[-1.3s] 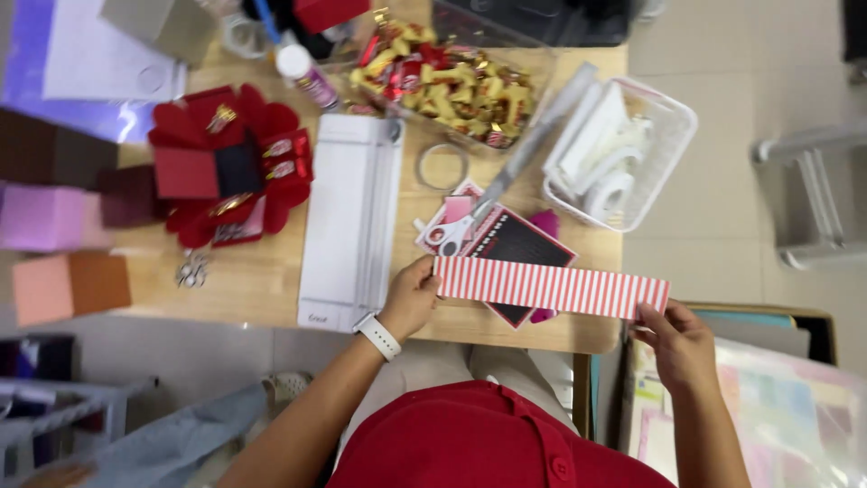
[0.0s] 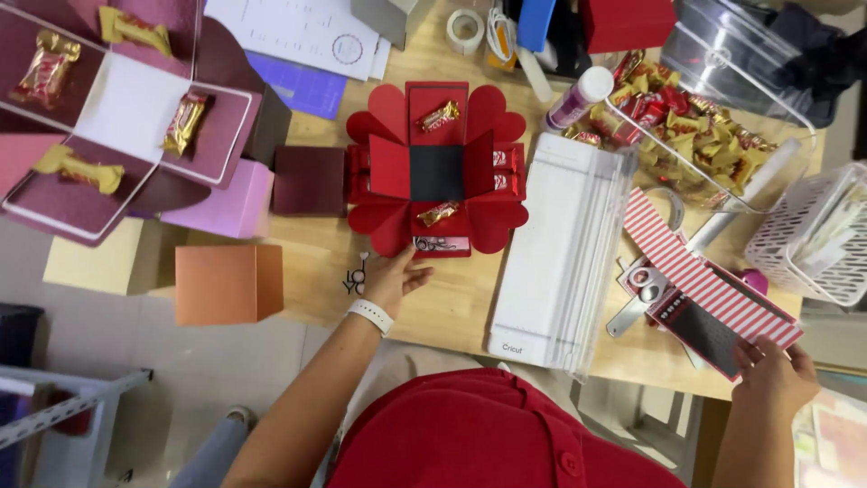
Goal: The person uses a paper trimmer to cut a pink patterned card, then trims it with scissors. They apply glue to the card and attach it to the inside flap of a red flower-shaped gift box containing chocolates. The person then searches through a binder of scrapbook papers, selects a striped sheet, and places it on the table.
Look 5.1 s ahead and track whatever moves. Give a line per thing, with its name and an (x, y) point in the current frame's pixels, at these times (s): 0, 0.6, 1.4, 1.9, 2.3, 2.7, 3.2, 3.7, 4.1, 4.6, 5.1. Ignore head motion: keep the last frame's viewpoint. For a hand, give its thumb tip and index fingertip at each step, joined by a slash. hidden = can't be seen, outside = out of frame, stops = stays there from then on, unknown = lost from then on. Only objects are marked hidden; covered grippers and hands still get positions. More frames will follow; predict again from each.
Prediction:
red and white striped paper strip: (702, 275) (703, 289) (610, 272) (610, 272) (610, 272) (610, 272) hidden hidden hidden hidden hidden
clear folder of pink and polka-dot papers: hidden hidden hidden (516, 473) (516, 473) (516, 473) (516, 473) outside outside outside outside
left hand: (417, 244)/(416, 254) (411, 247)/(409, 253) (476, 314)/(474, 315) (424, 358)/(388, 366) (440, 486)/(437, 483) outside/(486, 464) (462, 458)/(470, 439) (472, 467)/(480, 460) (458, 478)/(473, 463) outside outside
right hand: (762, 341)/(772, 337) (730, 371)/(741, 376) (595, 386)/(595, 384) (424, 476)/(422, 470) outside outside outside outside outside outside outside

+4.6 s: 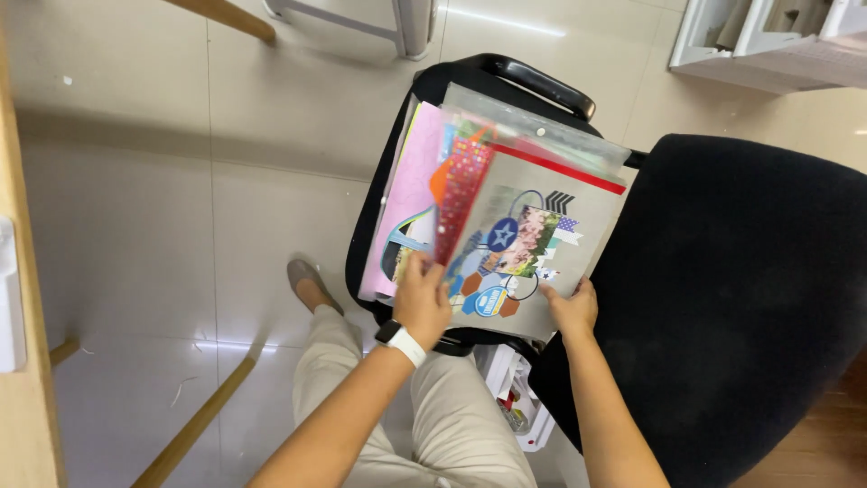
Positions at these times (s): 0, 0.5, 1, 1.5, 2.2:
red-edged scrapbook page with hexagons and photo: (528, 244) (643, 256) (667, 269) (568, 244) (418, 238)
clear folder of pink and polka-dot papers: (454, 210) (484, 254) (484, 263) (460, 229) (400, 231)
left hand: (443, 287)/(444, 279) (526, 338)/(542, 327) (546, 356)/(553, 372) (467, 314)/(480, 307) (342, 267)/(321, 237)
right hand: (542, 287)/(580, 279) (546, 285)/(581, 280) (546, 276)/(569, 279) (552, 261)/(564, 267) (574, 257)/(585, 255)

